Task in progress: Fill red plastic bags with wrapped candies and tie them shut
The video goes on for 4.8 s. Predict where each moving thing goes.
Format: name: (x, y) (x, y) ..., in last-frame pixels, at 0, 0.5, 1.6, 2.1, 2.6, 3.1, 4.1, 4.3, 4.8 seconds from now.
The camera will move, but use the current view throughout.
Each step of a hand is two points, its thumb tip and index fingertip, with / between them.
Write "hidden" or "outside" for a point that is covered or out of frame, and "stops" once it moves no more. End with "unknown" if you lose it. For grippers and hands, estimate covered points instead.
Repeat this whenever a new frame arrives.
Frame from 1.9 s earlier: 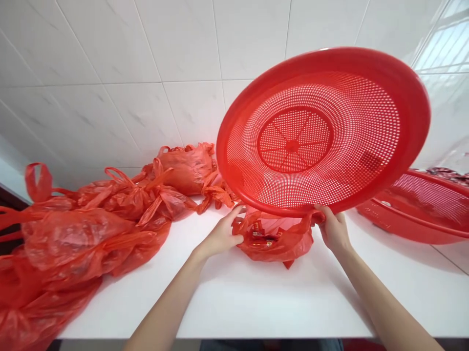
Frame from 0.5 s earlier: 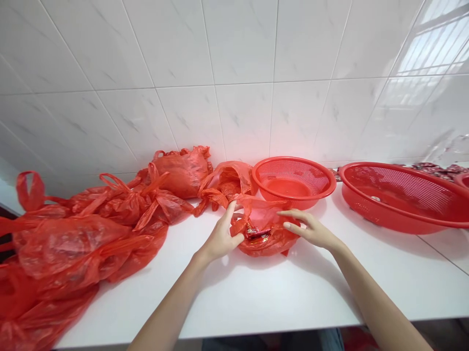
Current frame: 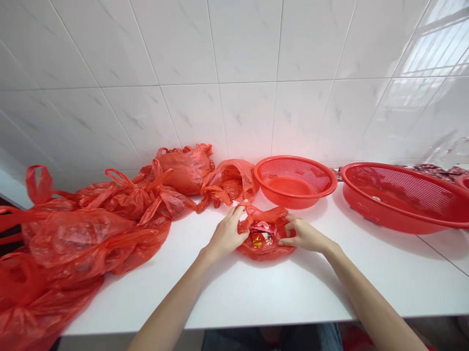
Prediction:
pink candy packet with heart: (262, 229) (254, 219) (268, 227) (265, 217) stops
left hand: (244, 229)/(248, 208) (242, 213)/(238, 223) (255, 222)/(259, 212) (259, 217)/(260, 225) (259, 219)/(258, 232) (258, 220)/(258, 232) (257, 220)/(255, 234) stops
right hand: (278, 240)/(292, 243) (265, 225)/(264, 229) (275, 226)/(271, 235) (273, 223)/(268, 226) (270, 227)/(268, 236) stops

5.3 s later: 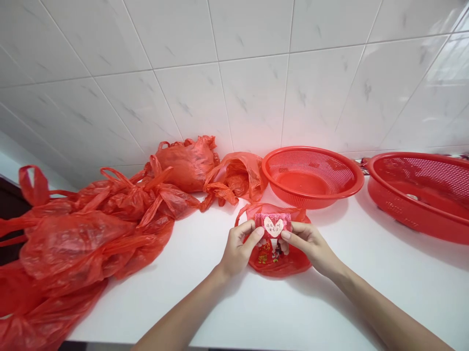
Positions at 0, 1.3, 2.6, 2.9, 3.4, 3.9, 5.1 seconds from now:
red plastic bag of candies: (277, 244) (277, 244) (277, 244) (277, 244) (272, 239) (272, 233) (271, 236)
red candy packet with bride and groom: (270, 253) (270, 253) (270, 253) (270, 253) (269, 241) (262, 230) (268, 223)
left hand: (265, 227)/(263, 242) (266, 226)/(262, 241) (260, 235)/(267, 228) (259, 235)/(265, 223) (272, 248)/(268, 224) (263, 231)/(262, 214) (265, 228)/(251, 204)
right hand: (281, 232)/(281, 246) (282, 230)/(284, 246) (284, 228)/(279, 224) (286, 228)/(279, 221) (285, 243)/(278, 220) (298, 239)/(278, 218) (284, 226)/(280, 232)

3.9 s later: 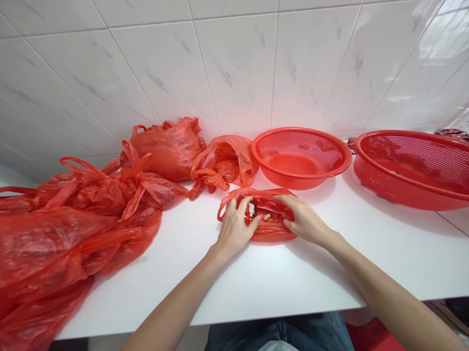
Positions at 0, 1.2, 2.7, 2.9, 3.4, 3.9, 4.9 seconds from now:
red candy packet with bride and groom: (254, 213) (260, 205) (272, 216) (272, 217) (271, 216) (273, 216) (252, 213)
left hand: (255, 215)/(253, 198) (257, 211)/(241, 189) (266, 216)/(266, 227) (266, 218)/(266, 230) (265, 217)/(264, 231) (265, 216)/(265, 230) (236, 202)/(239, 192)
right hand: (289, 219)/(269, 201) (276, 207)/(272, 214) (283, 200)/(285, 217) (284, 199)/(280, 213) (285, 196)/(280, 212) (283, 198)/(277, 209) (275, 224)/(278, 213)

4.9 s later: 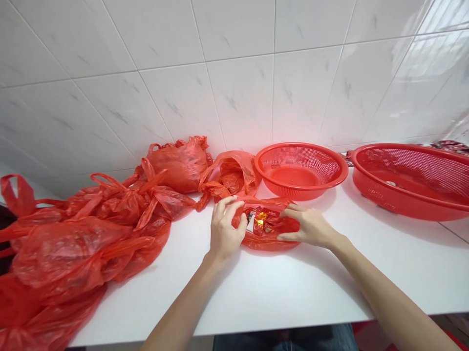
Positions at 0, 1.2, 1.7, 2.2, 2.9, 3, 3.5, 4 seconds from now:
red plastic bag of candies: (267, 224) (288, 225) (289, 230) (266, 240) (261, 212) (264, 217) (277, 212) (280, 210)
left hand: (241, 212)/(244, 202) (241, 142)/(251, 140) (289, 172)/(302, 154) (252, 157)/(262, 152) (199, 153)/(201, 148) (211, 161)/(217, 150) (220, 166)/(215, 145) (241, 187)/(242, 183)
right hand: (279, 234)/(281, 223) (332, 126)/(326, 146) (295, 159)/(294, 165) (262, 228)/(267, 215) (293, 137)/(289, 162) (290, 140)/(292, 165) (292, 142)/(302, 161) (306, 132)/(306, 154)

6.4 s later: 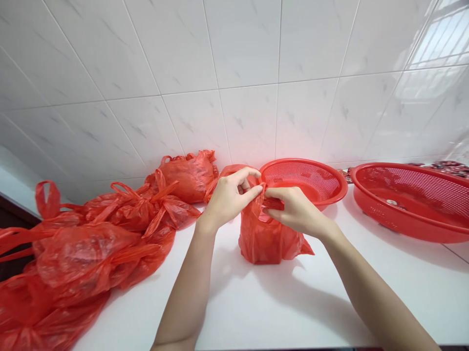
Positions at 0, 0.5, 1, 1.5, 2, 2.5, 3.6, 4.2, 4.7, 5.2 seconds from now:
red plastic bag of candies: (270, 232) (264, 230) (258, 230) (263, 239) (261, 233) (257, 228) (296, 244) (277, 263) (70, 199) (94, 223)
left hand: (262, 187)/(263, 183) (271, 187)/(252, 207) (263, 179)/(259, 196) (257, 200)/(246, 198) (246, 191)/(235, 192) (237, 183)/(237, 160) (303, 212)/(305, 204) (284, 211)/(272, 231) (56, 165)/(57, 171) (121, 193)/(104, 195)
right hand: (269, 210)/(276, 211) (274, 198)/(268, 195) (264, 197)/(260, 201) (299, 233)/(307, 246) (310, 229)/(321, 240) (289, 187)/(280, 191) (322, 167)/(318, 167) (328, 171)/(333, 161) (315, 194)/(310, 190) (351, 188)/(341, 184)

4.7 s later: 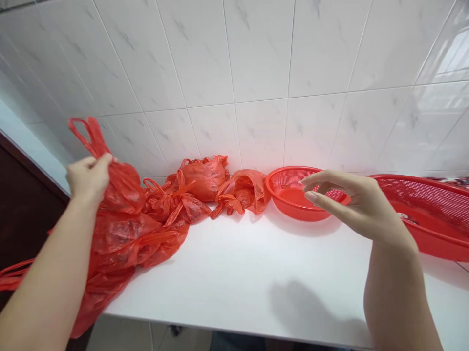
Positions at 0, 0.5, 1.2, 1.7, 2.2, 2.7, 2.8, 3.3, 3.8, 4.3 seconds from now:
red plastic colander: (306, 193) (306, 193) (303, 191) (323, 167) outside outside (467, 183) (450, 200) (426, 204) (426, 204)
red plastic colander: (425, 214) (425, 214) (425, 214) (425, 214) (410, 213) (327, 209) (324, 210) (326, 211) (332, 213) (331, 207)
red plastic bag of candies: (119, 188) (132, 208) (131, 198) stops
left hand: (111, 162)/(112, 166) (151, 187)/(139, 188) (271, 221)/(276, 223) (360, 241)/(360, 236) (379, 204)/(375, 205) (287, 194)/(285, 196) (282, 197)/(281, 199) (280, 200)/(281, 203) (284, 204)/(283, 210) (238, 215)/(241, 207)
right hand: (306, 193)/(304, 190) (337, 190)/(331, 187) (325, 192)/(341, 190) (362, 175)/(361, 179) outside outside outside (446, 196)/outside (365, 178)/(374, 165) (287, 234)/(268, 211)

